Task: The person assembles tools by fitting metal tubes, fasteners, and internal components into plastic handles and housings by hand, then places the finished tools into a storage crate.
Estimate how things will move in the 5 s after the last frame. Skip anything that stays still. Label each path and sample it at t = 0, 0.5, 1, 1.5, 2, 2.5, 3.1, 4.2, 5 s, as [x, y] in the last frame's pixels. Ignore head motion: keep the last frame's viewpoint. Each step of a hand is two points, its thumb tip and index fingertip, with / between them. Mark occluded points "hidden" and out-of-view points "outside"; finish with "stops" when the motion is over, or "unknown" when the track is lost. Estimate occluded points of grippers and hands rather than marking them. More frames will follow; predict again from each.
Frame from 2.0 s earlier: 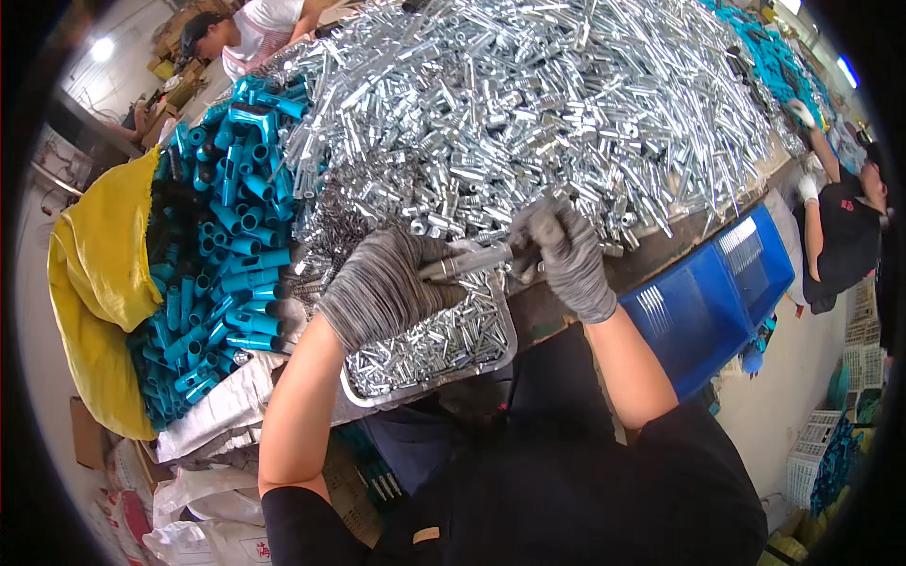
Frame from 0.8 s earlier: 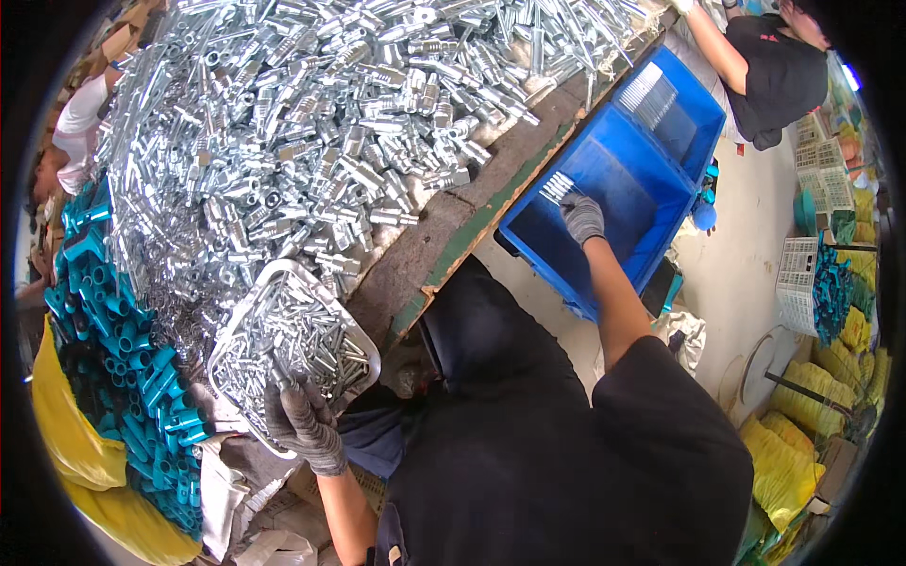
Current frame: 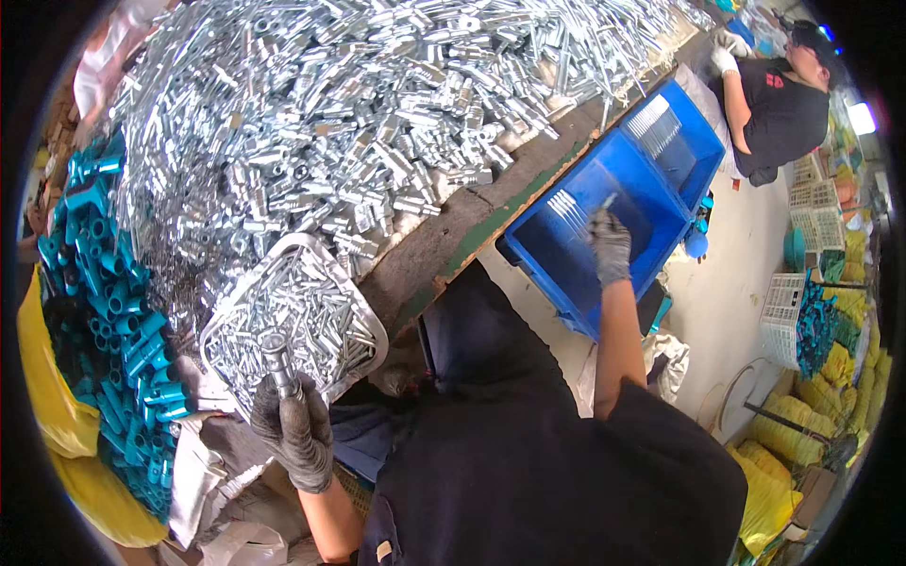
slotted silver metal tube: [280, 368] [308, 351] [290, 388] [287, 378] [288, 359] [299, 342] [300, 344] hidden hidden
thin metal plunger rod: [606, 205] [350, 308] [327, 278] [292, 322] hidden hidden hidden hidden hidden
teal slotted plastic housing: [145, 330] [145, 330] [145, 330] [145, 330] [145, 330] [145, 330] [131, 357] [319, 387] [262, 351]
left hand: [286, 401]/[297, 378] [330, 376]/[325, 364] [284, 407]/[291, 396] [291, 390]/[298, 382] [287, 385]/[303, 382] [296, 359]/[300, 351] [298, 356]/[305, 346] [292, 390]/[306, 370] [276, 376]/[276, 353]
right hand: [598, 209]/[591, 211] [342, 326]/[340, 307] [333, 230]/[336, 240] [280, 322]/[291, 312] [281, 329]/[276, 314] [155, 342]/[143, 293] [153, 368]/[131, 334] [316, 359]/[334, 356] [280, 349]/[283, 337]

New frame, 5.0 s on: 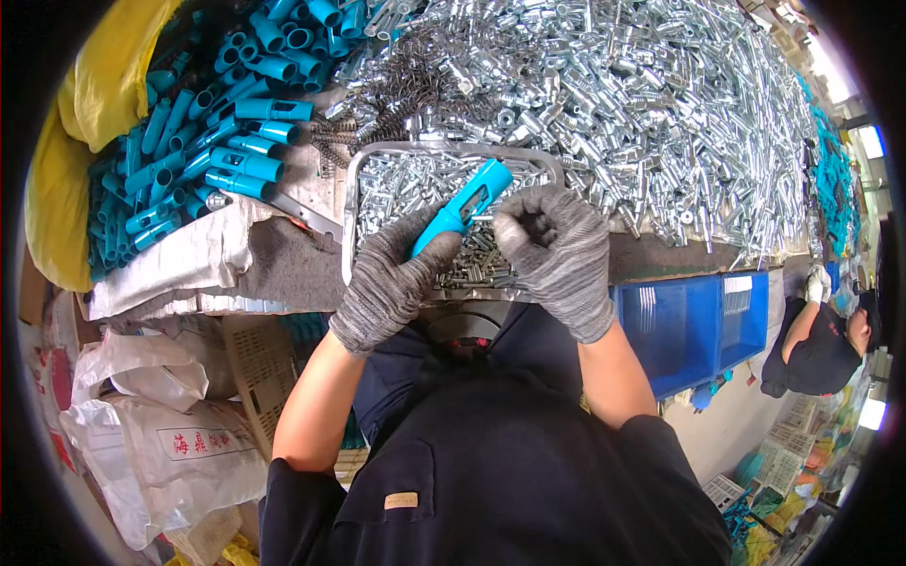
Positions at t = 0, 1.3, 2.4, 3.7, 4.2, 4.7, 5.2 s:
slotted silver metal tube: hidden [546, 298] [545, 313] [555, 336] [582, 301] [603, 273] hidden
teal slotted plastic housing: [462, 208] [572, 210] [536, 226] [534, 233] [609, 203] [612, 202] [596, 214]
left hand: [454, 238]/[447, 221] [451, 228]/[449, 218] [439, 235]/[443, 218] [516, 245]/[507, 242] [579, 279]/[558, 284] outside outside
right hand: [501, 221]/[509, 215] [606, 209]/[558, 199] [548, 225]/[522, 219] [571, 217]/[507, 235] [657, 221]/[590, 192] [628, 209]/[583, 205] [617, 225]/[563, 218]

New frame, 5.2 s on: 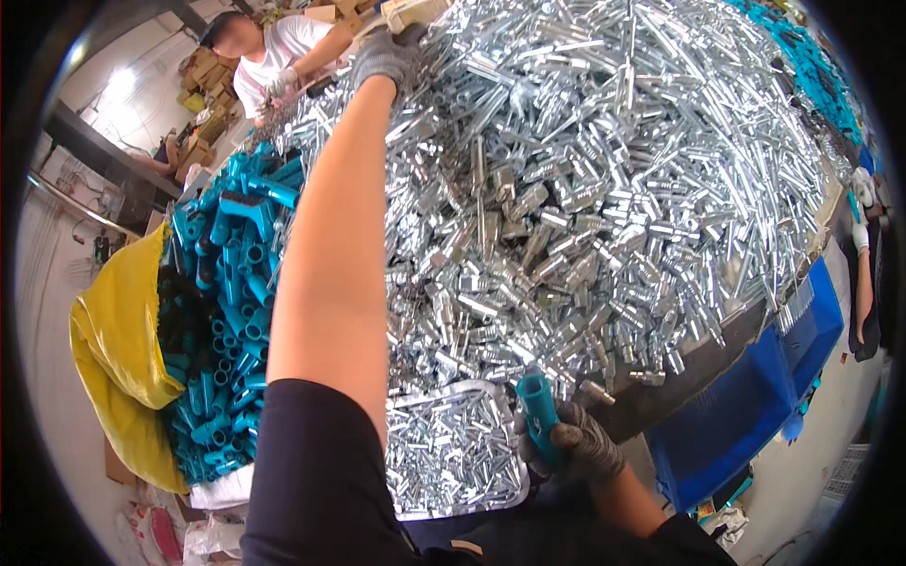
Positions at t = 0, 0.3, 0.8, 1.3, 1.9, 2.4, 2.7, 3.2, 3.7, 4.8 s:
teal slotted plastic housing: [541, 417] [544, 405] [507, 514] [501, 490] [498, 490] [496, 487] [488, 495] [492, 490] hidden hidden
black ribbed grip sleeve: [411, 35] [448, 68] [478, 430] [497, 439] [483, 447] [492, 444] [485, 453] [483, 447] [465, 455] [479, 474]
teal and black pistol handle: hidden hidden hidden hidden hidden hidden hidden hidden [255, 401] [407, 402]
left hand: [419, 28]/[393, 33] [413, 125]/[409, 100] [480, 489]/[421, 409] [360, 405]/[357, 399] [338, 421]/[338, 397] [431, 454]/[417, 444] [232, 333]/[231, 326] [208, 348]/[199, 331] [208, 387]/[210, 349] [423, 417]/[377, 366]
right hand: [559, 429]/[520, 421] [559, 416]/[524, 415] [499, 498]/[478, 472] [477, 477]/[484, 437] [471, 483]/[477, 446] [470, 474]/[482, 420] [461, 485]/[472, 455] [465, 475]/[473, 440] [451, 487]/[456, 452] [463, 511]/[478, 463]

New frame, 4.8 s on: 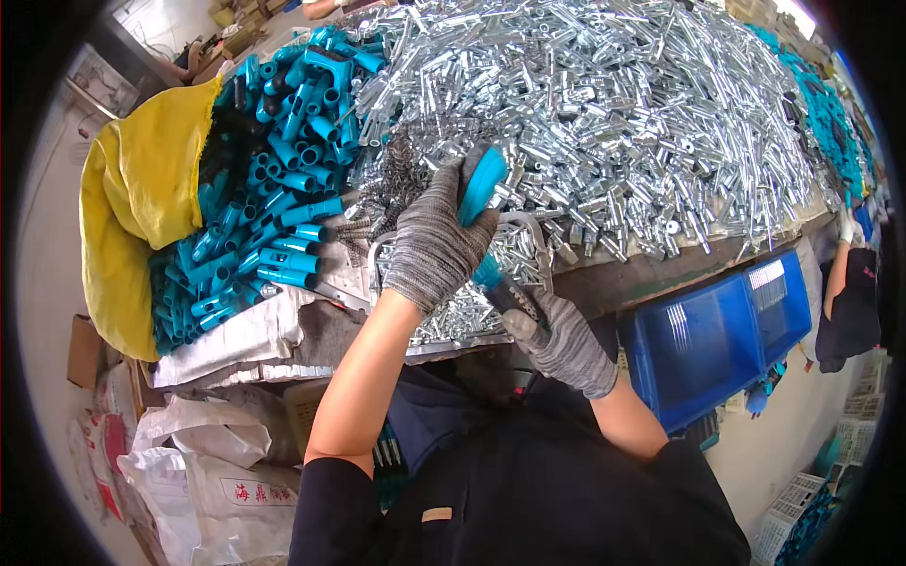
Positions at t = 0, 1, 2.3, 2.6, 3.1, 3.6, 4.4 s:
slotted silver metal tube: hidden hidden hidden hidden hidden [622, 267] [565, 309]
teal slotted plastic housing: hidden [551, 368] [572, 323] [557, 305] [616, 287] [670, 293] [624, 303]
black ribbed grip sleeve: [511, 301] [533, 341] [547, 277] [547, 272] [622, 247] [706, 314] [670, 299]
teal and black pistol handle: [478, 198] [492, 242] [497, 220] [541, 167] [638, 168] [739, 333] [709, 295]
ribbed silver metal nozzle: hidden hidden hidden hidden hidden [585, 227] [516, 311]
left hand: [490, 211]/[461, 165] [478, 186]/[508, 146] [500, 168]/[526, 174] [580, 155]/[566, 133] [608, 142]/[603, 143] [564, 219]/[563, 219] [533, 308]/[527, 266]
right hand: [505, 316]/[512, 289] [566, 337]/[496, 354] [568, 294]/[545, 282] [524, 303]/[533, 271] [584, 290]/[580, 296] [636, 275]/[618, 248] [562, 309]/[559, 294]

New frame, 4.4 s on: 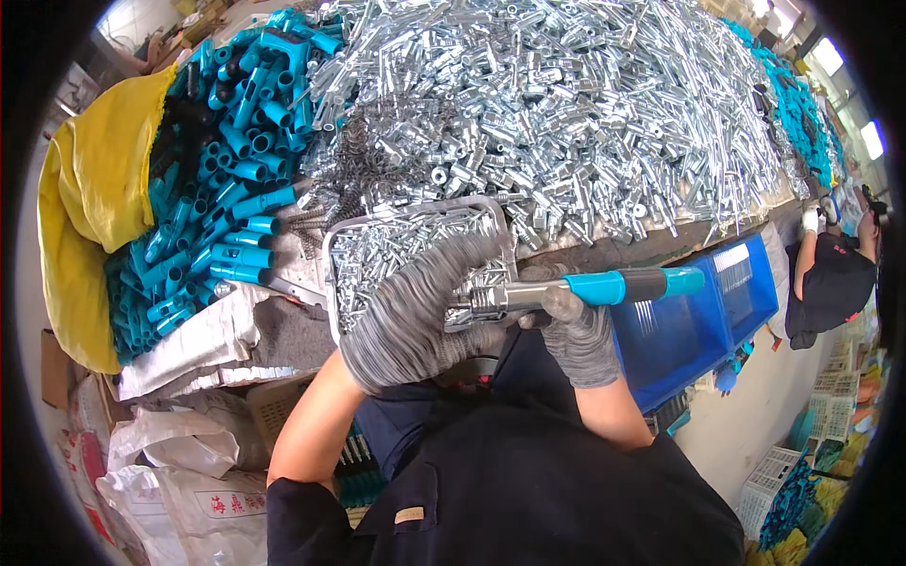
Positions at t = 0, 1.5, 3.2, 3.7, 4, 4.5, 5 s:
slotted silver metal tube: [532, 296] [467, 377] hidden hidden hidden hidden hidden
teal slotted plastic housing: [595, 289] [500, 374] hidden hidden hidden hidden hidden
black ribbed grip sleeve: [643, 284] [537, 371] hidden hidden hidden hidden hidden
teal and black pistol handle: [684, 280] [587, 366] hidden hidden hidden hidden hidden
left hand: [501, 300]/[493, 254] [471, 385]/[483, 372] [471, 365]/[476, 351] unknown
right hand: [529, 297]/[525, 280] [608, 323]/[564, 333] [467, 355]/[461, 331] [460, 371]/[455, 354] [454, 362]/[450, 343] [464, 348]/[461, 343] [494, 326]/[488, 334]

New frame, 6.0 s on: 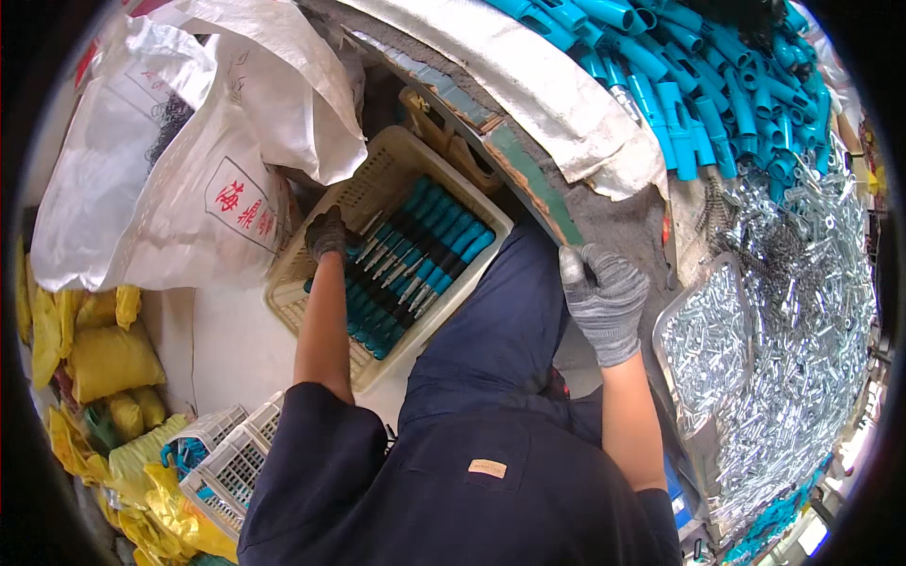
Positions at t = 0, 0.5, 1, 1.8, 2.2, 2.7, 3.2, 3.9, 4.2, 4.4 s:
ribbed silver metal nozzle: hidden hidden hidden [731, 417] [727, 408] [732, 412] [723, 411] [709, 412] [707, 423] [702, 425]
slotted silver metal tube: hidden hidden hidden [798, 198] [819, 217] hidden hidden hidden hidden hidden
left hand: [334, 207]/[328, 216] [436, 143]/[420, 140] [443, 162]/[435, 158] [789, 209]/[783, 190] [830, 202]/[821, 180] [841, 369]/[843, 338] [829, 298]/[832, 284] [823, 137]/[822, 126] [805, 105]/[804, 100] [814, 139]/[813, 133]
right hand: [566, 250]/[574, 257] [532, 264]/[543, 280] [539, 254]/[555, 265] [731, 415]/[724, 408] [724, 412]/[720, 405] [725, 414]/[726, 404] [720, 413]/[713, 404] [705, 413]/[698, 403] [705, 422]/[689, 409] [699, 425]/[685, 413]

